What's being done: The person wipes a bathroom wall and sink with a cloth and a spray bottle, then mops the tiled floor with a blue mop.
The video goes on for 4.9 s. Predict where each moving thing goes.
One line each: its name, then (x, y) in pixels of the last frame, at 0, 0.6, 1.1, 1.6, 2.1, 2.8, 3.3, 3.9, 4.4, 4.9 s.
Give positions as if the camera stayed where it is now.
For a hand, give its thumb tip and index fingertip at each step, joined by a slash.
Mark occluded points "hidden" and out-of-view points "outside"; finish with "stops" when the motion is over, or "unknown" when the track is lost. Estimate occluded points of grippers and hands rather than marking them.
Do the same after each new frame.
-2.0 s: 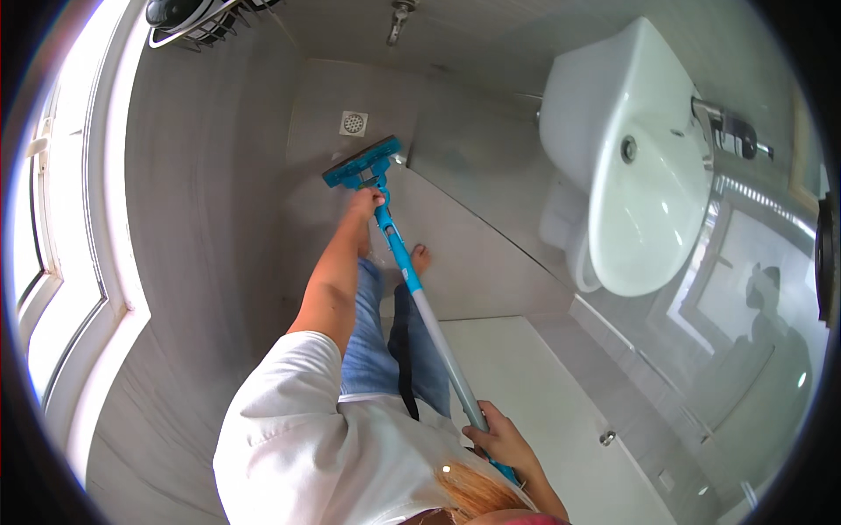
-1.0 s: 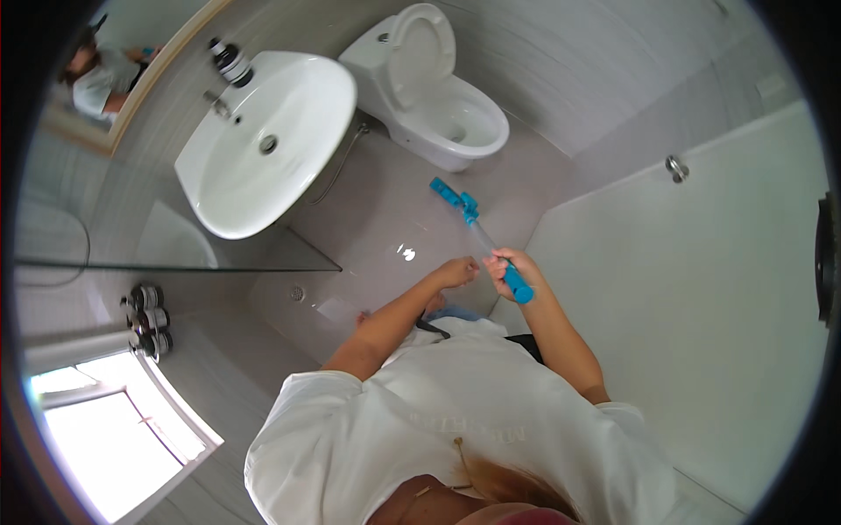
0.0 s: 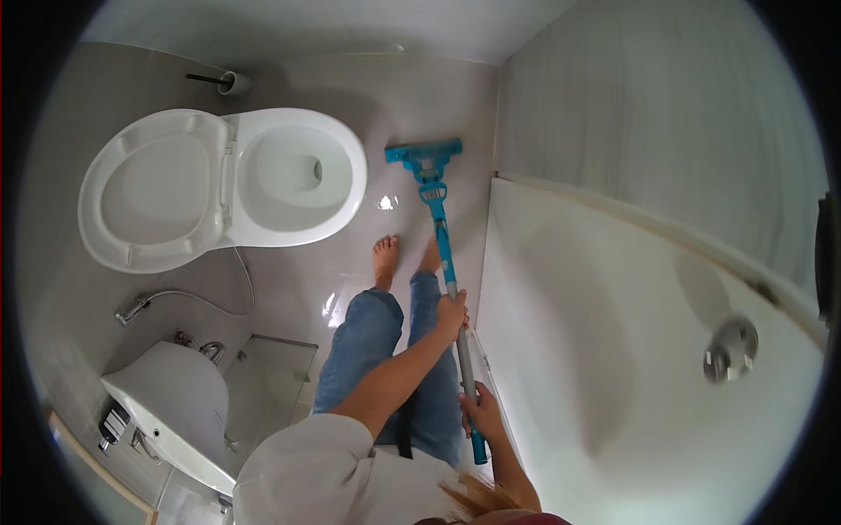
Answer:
blue sponge mop: (449, 276) (475, 225) (502, 165) (478, 60) (388, 50) (396, 77) (347, 77) (306, 79) (242, 95) (277, 103)
left hand: (464, 285)/(461, 297) (490, 222)/(485, 233) (531, 177)/(530, 185) (516, 67)/(517, 73) (420, 46)/(419, 56) (394, 63)/(399, 72) (358, 72)/(361, 79) (320, 77)/(321, 81) (264, 98)/(267, 107) (299, 101)/(296, 112)
right hand: (460, 395)/(464, 385) (500, 374)/(506, 362) (598, 314)/(598, 293) outside/(597, 21) outside (540, 83)/(526, 75) (459, 77)/(455, 74) (414, 86)/(411, 87) (242, 132)/(264, 130) (264, 120)/(287, 111)

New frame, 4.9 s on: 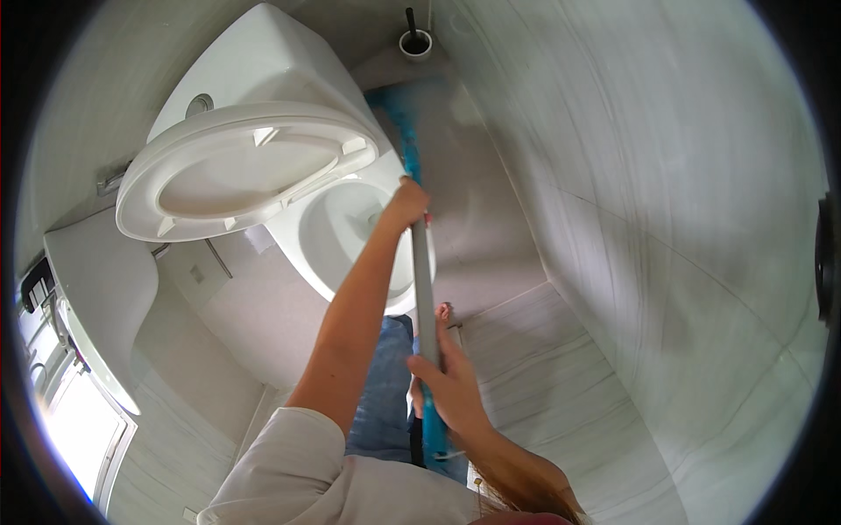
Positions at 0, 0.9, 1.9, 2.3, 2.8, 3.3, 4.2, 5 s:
blue sponge mop: (417, 217) (418, 373) (322, 378) (385, 377) (381, 369) (314, 403) (303, 371) (260, 354)
left hand: (427, 193)/(413, 188) (417, 383)/(411, 369) (321, 373)/(316, 356) (381, 372)/(384, 352) (405, 341)/(407, 332) (310, 400)/(312, 390) (316, 359)/(314, 350) (274, 328)/(269, 315)
right hand: (412, 362)/(424, 318) (381, 490)/(391, 476) (263, 465)/(274, 457) (303, 457)/(315, 447) (329, 432)/(336, 419) (262, 474)/(266, 466) (259, 445)/(270, 436) (233, 425)/(245, 411)

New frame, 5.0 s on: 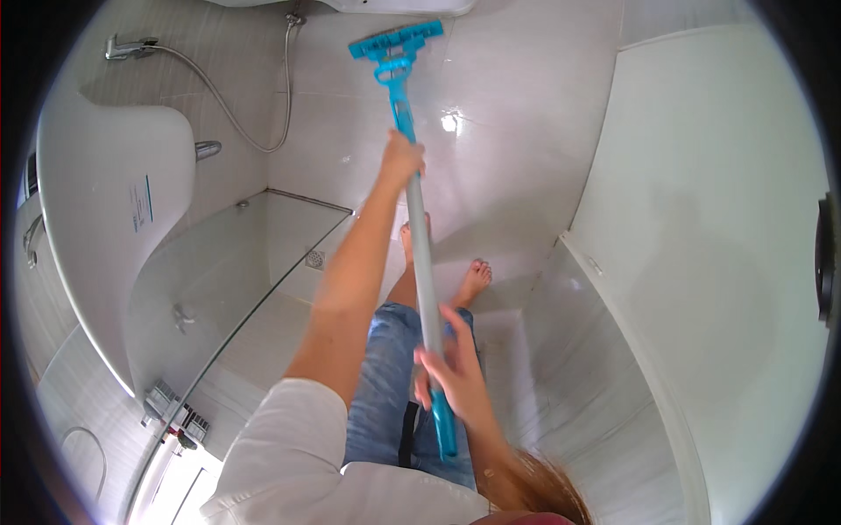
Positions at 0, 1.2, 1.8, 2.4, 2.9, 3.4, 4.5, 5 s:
blue sponge mop: (411, 164) (391, 201) (398, 63) (371, 88) (439, 219) (456, 296) (473, 328) (347, 252)
left hand: (419, 150)/(402, 142) (399, 180)/(386, 178) (393, 51)/(391, 52) (393, 82)/(392, 82) (456, 219)/(445, 210) (466, 283)/(446, 268) (471, 300)/(460, 300) (345, 221)/(334, 222)
right hand: (425, 354)/(441, 310) (435, 376)/(447, 327) (524, 103)/(504, 70) (486, 142)/(477, 120) (479, 392)/(491, 358) (470, 471)/(487, 440) (511, 458)/(521, 429) (406, 367)/(409, 333)

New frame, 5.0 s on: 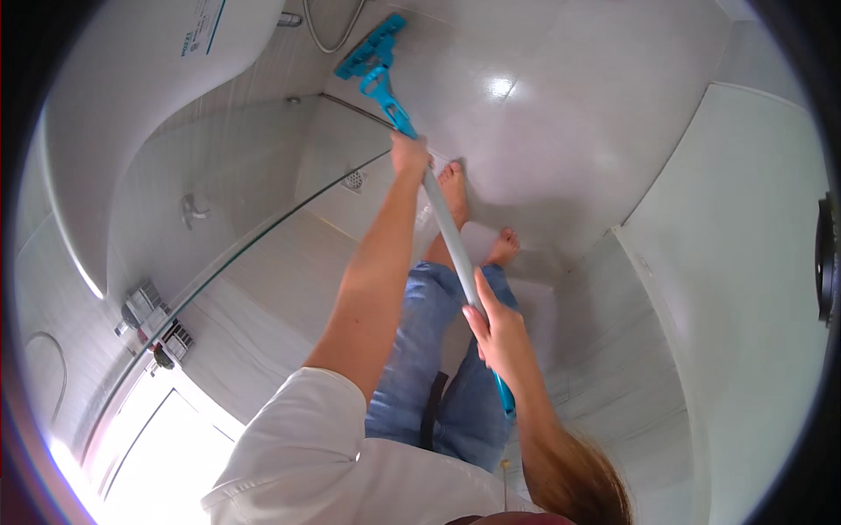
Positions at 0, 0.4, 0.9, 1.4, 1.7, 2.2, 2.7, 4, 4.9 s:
blue sponge mop: (424, 171) (390, 156) (387, 172) (393, 170) (434, 183) (513, 259) (486, 314) (498, 219) (508, 144)
left hand: (420, 139)/(405, 138) (390, 130)/(380, 127) (385, 140)/(377, 139) (386, 141)/(380, 138) (428, 151)/(424, 152) (512, 226)/(493, 218) (501, 271)/(485, 266) (514, 243)/(526, 237) (555, 100)/(571, 90)
right hand: (467, 317)/(480, 279) (420, 277)/(433, 237) (417, 288)/(428, 248) (429, 284)/(437, 247) (487, 308)/(495, 268) (539, 405)/(554, 369) (498, 452)/(513, 422) (554, 285)/(548, 226) (722, 87)/(663, 43)

